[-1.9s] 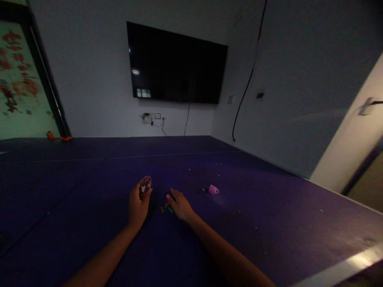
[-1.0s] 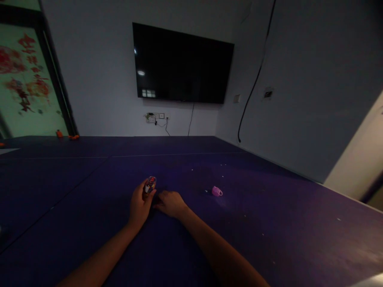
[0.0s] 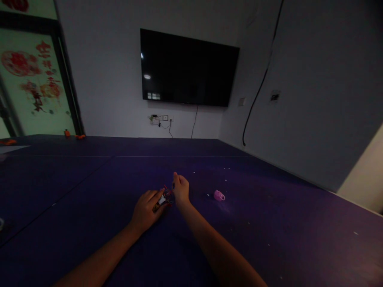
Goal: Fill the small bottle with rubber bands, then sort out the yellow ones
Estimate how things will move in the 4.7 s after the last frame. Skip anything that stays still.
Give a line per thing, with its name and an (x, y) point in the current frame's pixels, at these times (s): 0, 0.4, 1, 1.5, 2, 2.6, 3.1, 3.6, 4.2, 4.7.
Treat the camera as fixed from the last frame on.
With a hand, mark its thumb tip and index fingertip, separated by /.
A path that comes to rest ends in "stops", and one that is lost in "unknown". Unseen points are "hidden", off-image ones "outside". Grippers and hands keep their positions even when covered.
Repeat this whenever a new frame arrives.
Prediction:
small clear bottle with label: (162, 201) (161, 202) (160, 201) (161, 202) (161, 203) (157, 197) (157, 197) (145, 186) stops
bunch of colorful rubber bands: (171, 191) (169, 193) (167, 191) (169, 194) (168, 197) (165, 201) (164, 205) (164, 205) (157, 207) (158, 212)
left hand: (166, 203)/(166, 190) (166, 205)/(167, 191) (164, 203)/(165, 189) (164, 204)/(166, 191) (165, 205)/(166, 192) (162, 200)/(161, 187) (162, 200)/(160, 188) (149, 188)/(144, 181) stops
right hand: (176, 172)/(175, 184) (174, 174)/(174, 185) (170, 177)/(170, 174) (173, 172)/(171, 169) (171, 171)/(168, 168) (165, 177)/(167, 166) (164, 175)/(164, 165) (163, 188)/(161, 184) (154, 194)/(153, 196) (154, 214)/(152, 218)

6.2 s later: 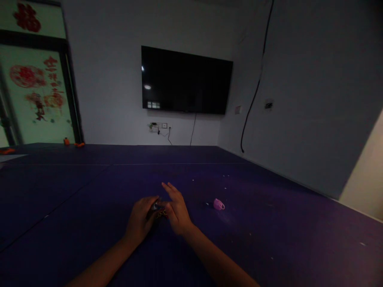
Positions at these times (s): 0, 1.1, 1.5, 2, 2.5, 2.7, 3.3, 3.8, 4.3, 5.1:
small clear bottle with label: (154, 207) (151, 202) (148, 200) (152, 201) (155, 202) (153, 206) (153, 206) (150, 199) stops
bunch of colorful rubber bands: (162, 212) (161, 212) (158, 213) (162, 215) (167, 217) (167, 217) (167, 217) (167, 217) (166, 217) (159, 218)
left hand: (157, 210)/(159, 199) (155, 205)/(153, 195) (152, 202)/(149, 193) (154, 204)/(154, 195) (156, 206)/(157, 196) (158, 209)/(159, 197) (158, 207)/(156, 195) (154, 203)/(151, 192) stops
right hand: (165, 206)/(155, 202) (173, 188)/(165, 192) (153, 219)/(156, 212) (162, 213)/(156, 215) (161, 193)/(161, 192) (161, 200)/(160, 199) (160, 198)/(160, 192) (164, 192)/(163, 190) (178, 238)/(167, 215) (159, 220)/(157, 218)

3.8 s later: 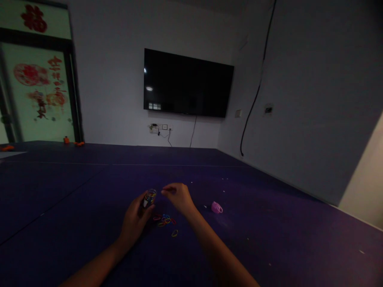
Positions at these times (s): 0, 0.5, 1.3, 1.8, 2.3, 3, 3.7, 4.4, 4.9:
small clear bottle with label: (148, 200) (147, 198) (149, 201) (149, 202) (151, 204) (150, 204) (141, 196) (145, 198) (151, 202)
bunch of colorful rubber bands: (165, 219) (163, 219) (157, 220) (155, 221) (153, 223) (153, 223) (150, 222) (156, 220) (161, 213)
left hand: (152, 205)/(149, 193) (150, 204)/(147, 193) (152, 205)/(150, 194) (152, 206)/(150, 195) (155, 209)/(153, 197) (154, 208)/(152, 197) (146, 201)/(141, 190) (149, 203)/(145, 192) (153, 208)/(152, 196)
right hand: (162, 194)/(161, 192) (174, 241)/(165, 218) (156, 222)/(154, 220) (158, 219)/(153, 218) (163, 194)/(155, 194) (163, 195)/(156, 190) (150, 226)/(149, 230) (157, 219)/(151, 221) (163, 209)/(155, 211)

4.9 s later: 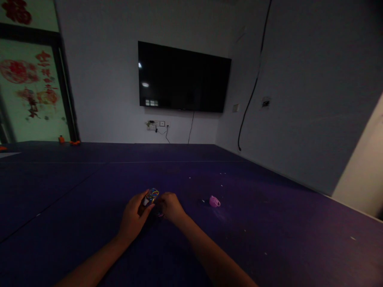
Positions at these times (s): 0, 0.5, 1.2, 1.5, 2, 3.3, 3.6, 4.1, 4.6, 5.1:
bunch of colorful rubber bands: (160, 209) (162, 216) (162, 216) (162, 216) (162, 215) (158, 222) (158, 222) (158, 222) (156, 227) (156, 227)
right hand: (161, 205)/(154, 207) (157, 196)/(153, 191) (156, 190)/(155, 185) (162, 186)/(160, 182) (161, 231)/(160, 222) (160, 196)/(152, 197) (163, 188)/(153, 187) (161, 230)/(155, 217) (158, 222)/(155, 220) (158, 212)/(154, 210)

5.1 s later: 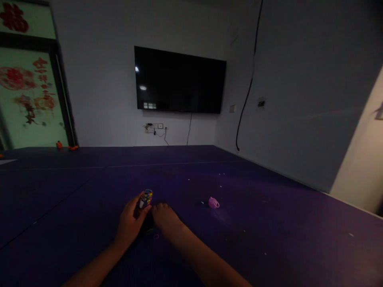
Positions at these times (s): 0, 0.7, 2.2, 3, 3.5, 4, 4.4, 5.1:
small clear bottle with label: (144, 201) (144, 202) (142, 199) (143, 200) (146, 201) (147, 203) (155, 214) (150, 216)
bunch of colorful rubber bands: (154, 233) (154, 233) (157, 227) (159, 218) (155, 208) (152, 198) (158, 204) hidden
left hand: (148, 206)/(145, 195) (149, 206)/(146, 195) (146, 204)/(142, 193) (147, 205)/(144, 194) (149, 207)/(146, 196) (151, 209)/(149, 196) (158, 218)/(157, 202) (156, 219)/(155, 204)
right hand: (157, 215)/(154, 214) (161, 191)/(153, 188) (158, 234)/(159, 230) (161, 222)/(160, 217) (158, 218)/(160, 214) (156, 194)/(152, 196) (160, 204)/(157, 200) (156, 208)/(154, 204)

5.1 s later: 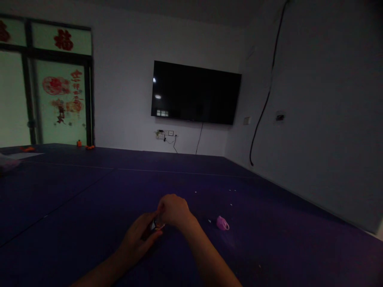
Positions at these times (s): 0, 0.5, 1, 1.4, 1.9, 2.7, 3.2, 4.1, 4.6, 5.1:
small clear bottle with label: (153, 227) (152, 216) (155, 213) (158, 217) (157, 218) (155, 215) (156, 217) stops
pink bottle cap with loop: (223, 223) (223, 223) (213, 214) (207, 208) (176, 205) (170, 201) (170, 204) (170, 205) (171, 205) (172, 209)
left hand: (158, 231)/(159, 214) (154, 222)/(154, 208) (158, 220)/(156, 203) (159, 223)/(160, 211) (159, 226)/(162, 212) (157, 220)/(160, 208) (159, 222)/(161, 210) (159, 225)/(160, 211) (158, 226)/(160, 211) (156, 226)/(159, 213)
right hand: (160, 219)/(158, 214) (165, 205)/(166, 200) unknown

